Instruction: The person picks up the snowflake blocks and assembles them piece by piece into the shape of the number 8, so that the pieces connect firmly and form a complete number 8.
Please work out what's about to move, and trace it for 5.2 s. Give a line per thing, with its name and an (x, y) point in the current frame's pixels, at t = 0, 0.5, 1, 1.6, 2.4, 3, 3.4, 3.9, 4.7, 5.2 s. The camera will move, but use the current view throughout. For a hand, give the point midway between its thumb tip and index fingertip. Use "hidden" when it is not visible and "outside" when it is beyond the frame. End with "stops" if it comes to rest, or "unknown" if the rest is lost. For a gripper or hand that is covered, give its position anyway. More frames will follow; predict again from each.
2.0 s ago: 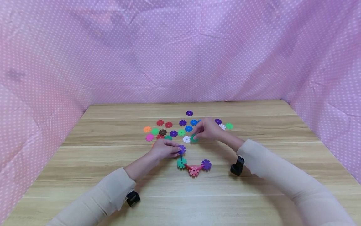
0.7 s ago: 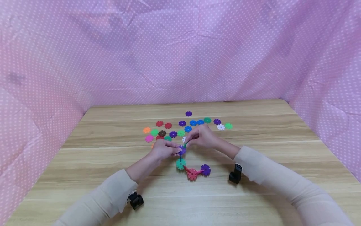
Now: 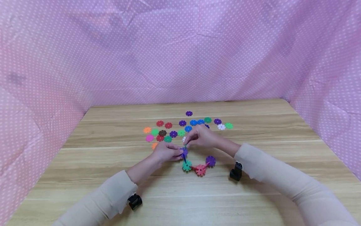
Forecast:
light green snowflake block: (229, 126) (229, 126) (229, 125) (228, 125) (229, 125) (227, 127) (210, 134) (194, 141) stops
right hand: (184, 147) (186, 145) (209, 129) (225, 126) (228, 126) (227, 126) (210, 132) (193, 140) (190, 143) (189, 141)

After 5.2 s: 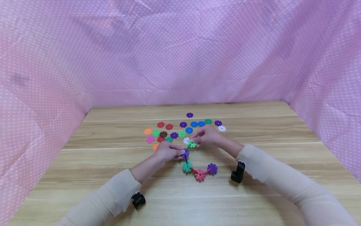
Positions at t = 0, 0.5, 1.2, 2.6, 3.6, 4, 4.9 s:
multicolored snowflake block chain: (192, 169) (197, 170) (194, 176) (186, 173) (187, 174) (194, 173) (199, 173)
teal green snowflake block: (188, 148) (189, 153) (185, 159) (177, 157) (177, 157) (181, 159) (182, 161)
light green snowflake block: (192, 144) (189, 147) (187, 151) (178, 150) (178, 150) (181, 151) (180, 155)
white snowflake block: (187, 141) (187, 141) (187, 141) (187, 144) (182, 145) (183, 146) (183, 148)
left hand: (183, 153) (184, 160) (183, 152) (175, 150) (174, 150) (177, 153) (178, 155)
right hand: (189, 142) (189, 145) (186, 149) (185, 144) (181, 145) (182, 147) (199, 128)

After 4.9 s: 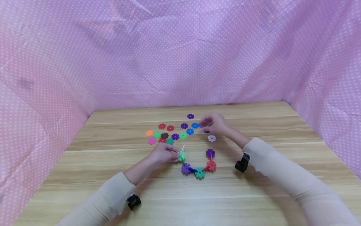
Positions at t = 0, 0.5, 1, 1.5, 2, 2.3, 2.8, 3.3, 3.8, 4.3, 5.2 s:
white snowflake block: (212, 138) (211, 138) (208, 138) (191, 142) (189, 144) (188, 145) (185, 142) (184, 143) (186, 143) (187, 143) (184, 144)
left hand: (179, 156) (178, 155) (178, 155) (179, 154) (180, 155) (180, 155) (179, 154) (179, 156) (180, 148) (185, 144) (182, 145)
right hand: (200, 129) (210, 139) (206, 137) (190, 141) (186, 142) (185, 144) (183, 140) (185, 141) (187, 142) (191, 140) (204, 129)

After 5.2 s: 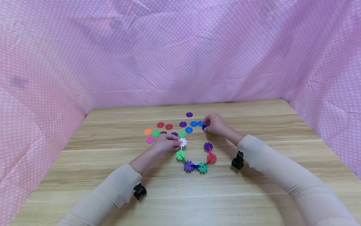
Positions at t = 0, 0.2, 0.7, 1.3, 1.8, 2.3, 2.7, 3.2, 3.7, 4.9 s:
dark blue snowflake block: (205, 127) (205, 128) (205, 127) (205, 129) (199, 131) (191, 136) (187, 137) (187, 139) (188, 141) (184, 143)
right hand: (203, 127) (204, 128) (204, 129) (202, 129) (196, 131) (189, 136) (187, 138) (187, 139) (187, 142) (180, 137)

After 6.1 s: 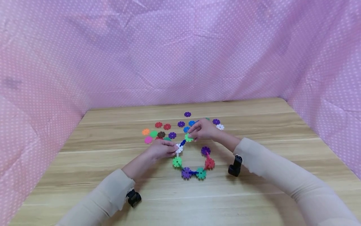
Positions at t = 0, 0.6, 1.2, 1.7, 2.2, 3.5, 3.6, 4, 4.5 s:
multicolored snowflake block chain: (201, 173) (201, 178) (209, 170) (216, 175) (216, 174) (212, 172) stops
teal green snowflake block: (182, 168) (181, 171) (189, 168) (195, 176) stops
light green snowflake block: (177, 162) (177, 164) (183, 163) (189, 171) stops
white snowflake block: (178, 155) (178, 157) (183, 156) (187, 165) (185, 168) stops
white snowflake block: (179, 148) (180, 151) (183, 149) (186, 158) (183, 160) (180, 158) stops
dark blue snowflake block: (183, 143) (184, 146) (185, 144) (188, 151) (185, 153) (181, 151) stops
light green snowflake block: (189, 137) (189, 141) (188, 139) (191, 146) (187, 146) (184, 144) stops
blue snowflake block: (187, 129) (187, 129) (187, 129) (187, 129) (187, 129) (190, 134) (190, 136) (190, 139) (188, 141)
left hand: (176, 149) (178, 151) (179, 150) (183, 157) (183, 146) stops
right hand: (187, 137) (188, 140) (185, 137) (185, 143) (187, 145) (188, 136) (188, 137) (189, 139) (189, 142)

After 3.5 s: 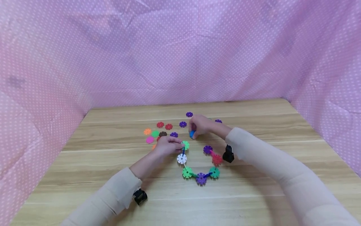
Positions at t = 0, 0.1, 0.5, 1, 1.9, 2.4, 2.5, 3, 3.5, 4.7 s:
blue snowflake block: (192, 134) (193, 136) (192, 140) (190, 142) (191, 145) stops
blue snowflake block: (201, 123) (201, 123) (201, 123) (201, 123) (201, 123) (201, 123) (202, 123) (204, 124) (199, 137) (195, 144)
right hand: (190, 136) (190, 137) (191, 140) (191, 142) (192, 141) (200, 122) (199, 123) (201, 125) (197, 135) (192, 143)

